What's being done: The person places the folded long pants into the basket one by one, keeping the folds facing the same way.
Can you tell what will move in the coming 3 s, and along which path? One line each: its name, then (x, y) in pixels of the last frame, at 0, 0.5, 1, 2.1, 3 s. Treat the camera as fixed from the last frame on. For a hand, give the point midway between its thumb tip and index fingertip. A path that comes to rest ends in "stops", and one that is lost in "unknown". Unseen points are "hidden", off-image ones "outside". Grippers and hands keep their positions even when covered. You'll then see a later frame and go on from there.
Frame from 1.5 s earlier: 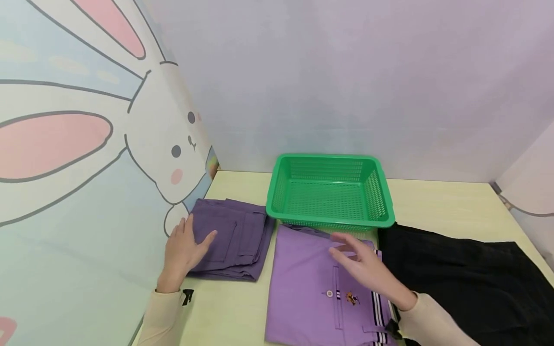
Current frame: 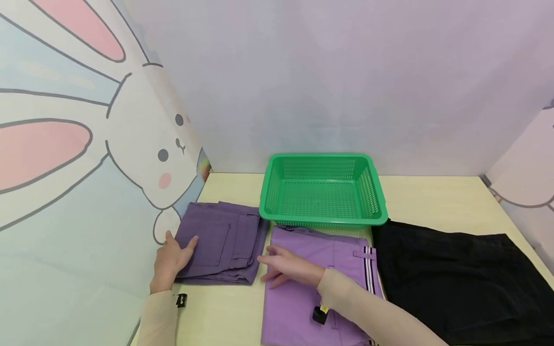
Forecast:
dark purple folded pants: (220, 243) (220, 243) (219, 243) (208, 237) (233, 212)
left hand: (177, 238) (174, 238) (174, 243) (170, 231) (189, 204)
right hand: (262, 256) (250, 254) (243, 252) (238, 233) (268, 205)

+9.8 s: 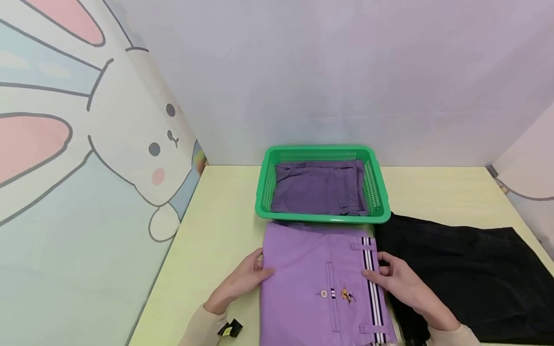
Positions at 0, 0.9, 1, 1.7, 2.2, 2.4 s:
light purple folded pants with striped waistband: (323, 285) (323, 282) (323, 280) (324, 247) (322, 211) (321, 198)
left hand: (273, 262) (264, 251) (264, 250) (262, 216) (264, 185) (266, 173)
right hand: (367, 270) (373, 258) (374, 255) (381, 217) (375, 186) (373, 176)

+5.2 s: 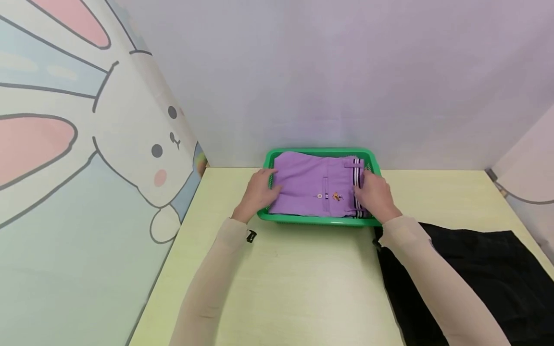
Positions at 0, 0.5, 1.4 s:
left hand: (278, 178) (292, 187) (334, 248)
right hand: (360, 182) (357, 186) (382, 220)

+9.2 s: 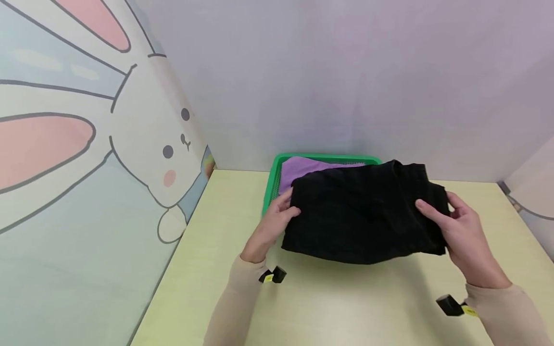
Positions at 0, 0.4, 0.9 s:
black folded pants: hidden (345, 202) (333, 187)

